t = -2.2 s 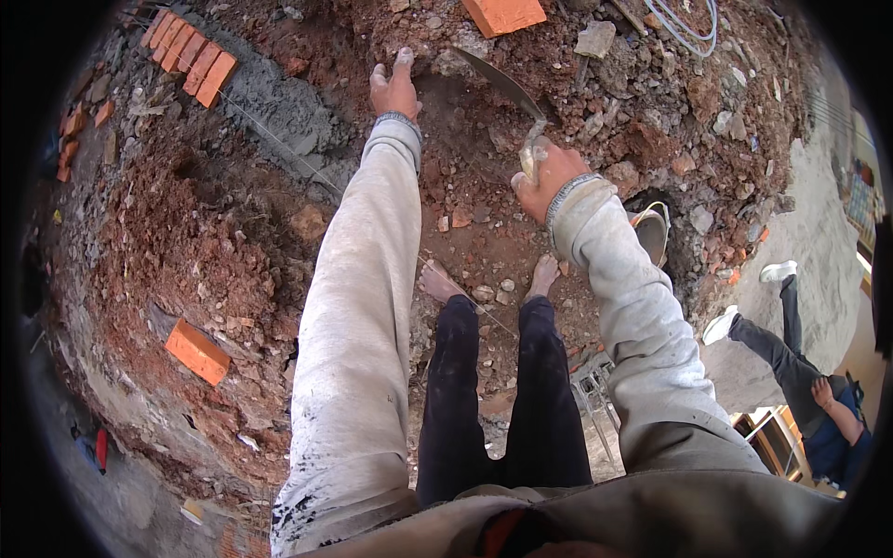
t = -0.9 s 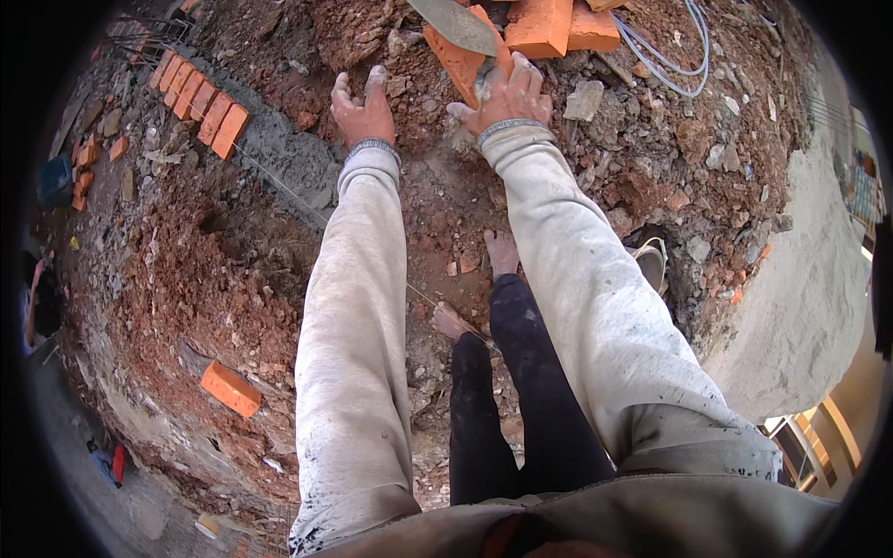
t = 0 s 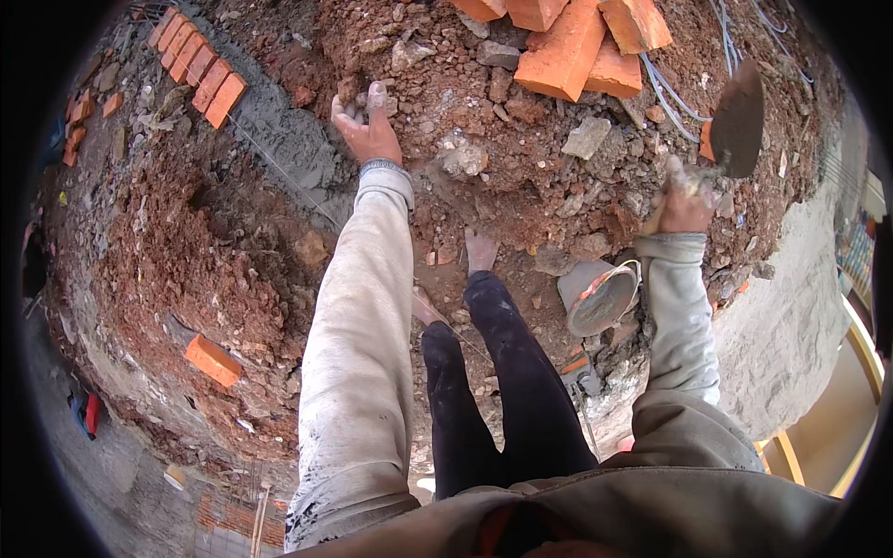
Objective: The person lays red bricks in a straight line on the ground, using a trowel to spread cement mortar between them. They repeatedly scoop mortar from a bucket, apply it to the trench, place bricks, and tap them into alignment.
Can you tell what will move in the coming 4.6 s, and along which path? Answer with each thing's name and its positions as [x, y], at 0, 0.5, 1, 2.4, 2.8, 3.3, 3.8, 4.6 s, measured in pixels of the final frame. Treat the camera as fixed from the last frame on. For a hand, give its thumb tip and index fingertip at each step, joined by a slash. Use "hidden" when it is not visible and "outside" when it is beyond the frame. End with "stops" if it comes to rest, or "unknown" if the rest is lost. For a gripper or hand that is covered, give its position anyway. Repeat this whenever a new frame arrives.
steel trowel with pale handle: [728, 137] [420, 82] [470, 79] [542, 206] [532, 234] [531, 278] [476, 223] [423, 207]
left hand: [371, 85]/[348, 90] [377, 79]/[383, 73] [372, 101]/[377, 90] [451, 243]/[444, 231] [426, 264]/[420, 256] [451, 227]/[448, 213] [416, 272]/[412, 263] [399, 240]/[374, 238]
right hand: [668, 160]/[664, 167] [458, 152]/[479, 134] [478, 137]/[507, 120] [517, 250]/[528, 247] [520, 272]/[530, 270] [523, 316]/[533, 316] [470, 258]/[479, 254] [431, 225]/[440, 212]

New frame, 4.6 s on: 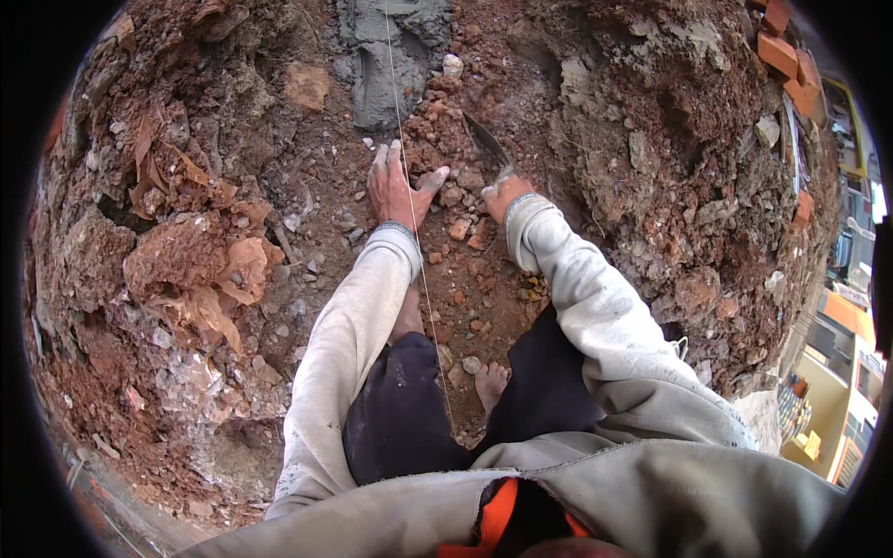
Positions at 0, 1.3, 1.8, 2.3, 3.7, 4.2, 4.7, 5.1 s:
steel trowel with pale handle: [490, 148] [481, 118] [482, 111] [482, 153] [459, 255] [499, 266] [487, 213] [466, 216]
left hand: [436, 165]/[399, 140] [403, 160]/[397, 142] [379, 184]/[368, 154] [398, 173]/[393, 152] [434, 229]/[385, 212] [382, 235]/[353, 223] [396, 217]/[366, 195] [391, 194]/[366, 169]
right hand: [489, 177]/[502, 173] [487, 174]/[502, 172] [490, 164]/[504, 167] [502, 203]/[517, 206] [454, 302]/[461, 300] [506, 319]/[514, 310] [507, 249]/[523, 260] [484, 251]/[499, 260]

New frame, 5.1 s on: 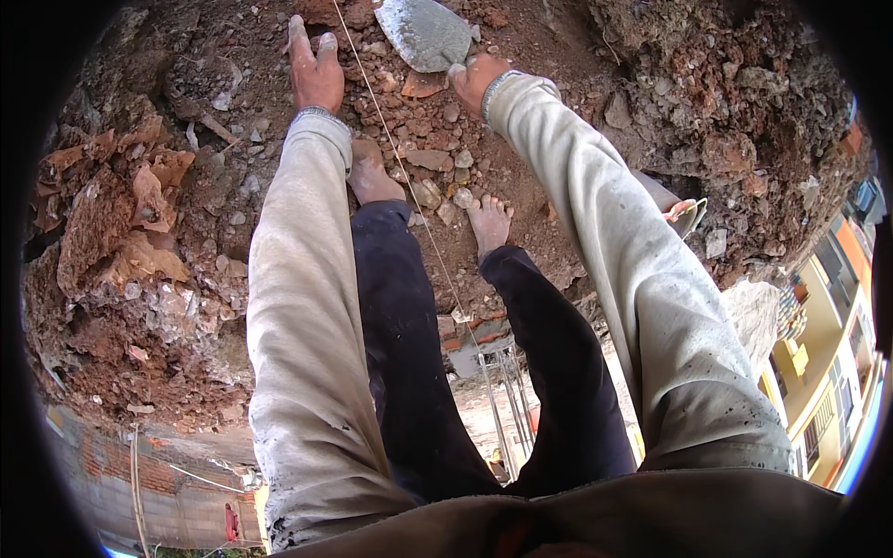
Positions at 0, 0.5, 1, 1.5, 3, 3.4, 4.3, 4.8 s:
steel trowel with pale handle: [430, 39] [566, 138] [482, 194] [546, 154] outside outside [384, 74] [386, 75]
large reddish-brown earth clod: [95, 230] [95, 230] [95, 230] [95, 230] [95, 230] [130, 236] [109, 338] [117, 335]
left hand: [330, 35]/[297, 20] [343, 169]/[325, 155] [381, 202]/[363, 200] [403, 207]/[399, 205] [127, 265]/[94, 295] [156, 257]/[101, 240] [143, 325]/[94, 335] [346, 152]/[296, 128]
right hand: [456, 76]/[480, 85] [539, 181]/[557, 182] [496, 230]/[512, 220] [512, 206]/[527, 197] [369, 123]/[396, 45] [407, 54]/[442, 22] [406, 166]/[433, 138] [366, 188]/[382, 166]

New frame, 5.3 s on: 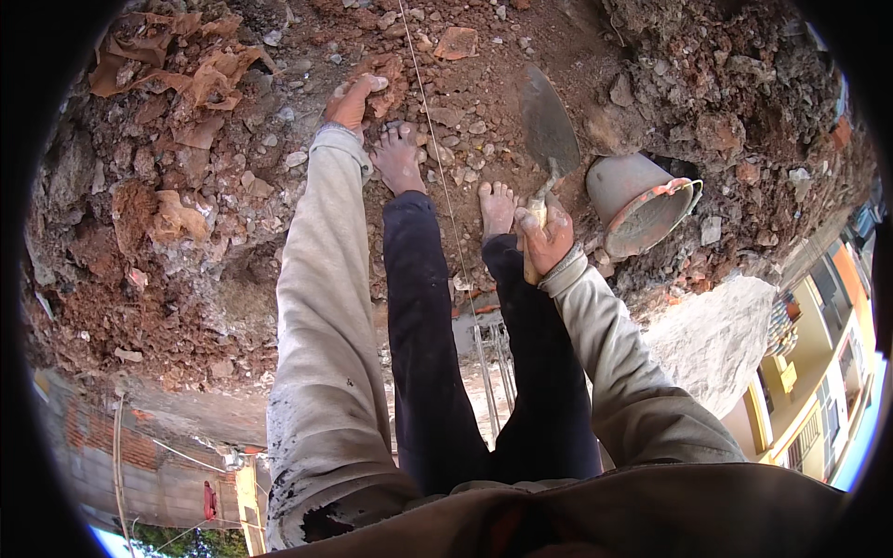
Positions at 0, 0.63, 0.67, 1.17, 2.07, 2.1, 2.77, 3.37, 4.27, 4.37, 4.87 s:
steel trowel with pale handle: [551, 139] [614, 193] [618, 197] [660, 150] [758, 266] [765, 261] [795, 238] [777, 256] [777, 287] [775, 295] [783, 262]
left hand: [379, 82]/[363, 79] [494, 175]/[508, 133] [494, 182]/[505, 139] [331, 309]/[314, 290] [448, 440]/[437, 432] [457, 442]/[446, 434] [434, 431]/[423, 413] [400, 422]/[386, 401] [407, 399]/[394, 377] [408, 395]/[395, 372] [431, 414]/[418, 394]
right hand: [523, 210]/[525, 209] [583, 259]/[585, 257] [589, 260]/[590, 261] [629, 230]/[632, 230] [737, 318]/[737, 304] [743, 315]/[744, 300] [773, 300]/[766, 287] [761, 307]/[759, 298] [757, 343]/[763, 314] [759, 343]/[765, 314] [776, 319]/[781, 294]

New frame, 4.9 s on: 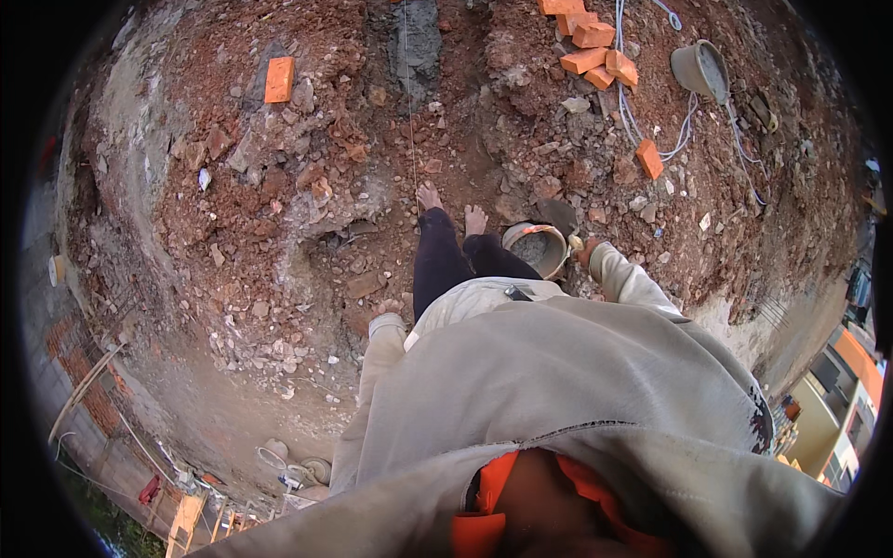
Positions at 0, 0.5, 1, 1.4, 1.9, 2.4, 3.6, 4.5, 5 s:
steel trowel with pale handle: [561, 220] [558, 212] [553, 219] [550, 222] [519, 123] [520, 85] [475, 142] [426, 95] [424, 87]
left hand: [385, 308]/[382, 304] [375, 330]/[373, 327] [369, 316]/[367, 314] [362, 299]/[360, 297] [389, 234]/[386, 233] [447, 124]/[447, 123] [400, 124]/[387, 120] [415, 163]/[408, 160] [403, 172]/[398, 167]
right hand: [572, 252]/[584, 246] [558, 250]/[567, 240] [558, 252]/[568, 246] [553, 246]/[562, 240] [525, 155]/[532, 148] [510, 127]/[520, 119] [484, 162]/[489, 164] [442, 106]/[450, 107] [436, 95]/[447, 96]

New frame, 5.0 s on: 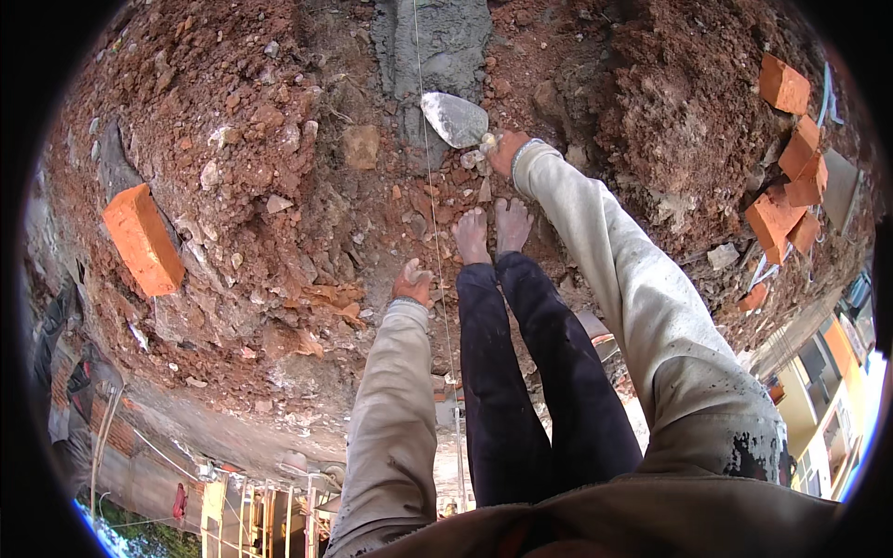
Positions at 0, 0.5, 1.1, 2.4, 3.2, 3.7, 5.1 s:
steel trowel with pale handle: [459, 123] [503, 129] [459, 1] [482, 28] [571, 349] [578, 368] [522, 229]
left hand: [424, 275]/[415, 259] [393, 289]/[378, 271] [243, 88]/[190, 62] [264, 83]/[210, 55] [226, 79]/[184, 62] [197, 71]/[164, 56] [209, 114]/[163, 100]
right hand: [485, 148]/[502, 144] [505, 181]/[520, 164] [498, 20]/[507, 10] [514, 56]/[525, 55] [573, 371]/[580, 359] [566, 388]/[569, 387] [527, 290]/[534, 282]

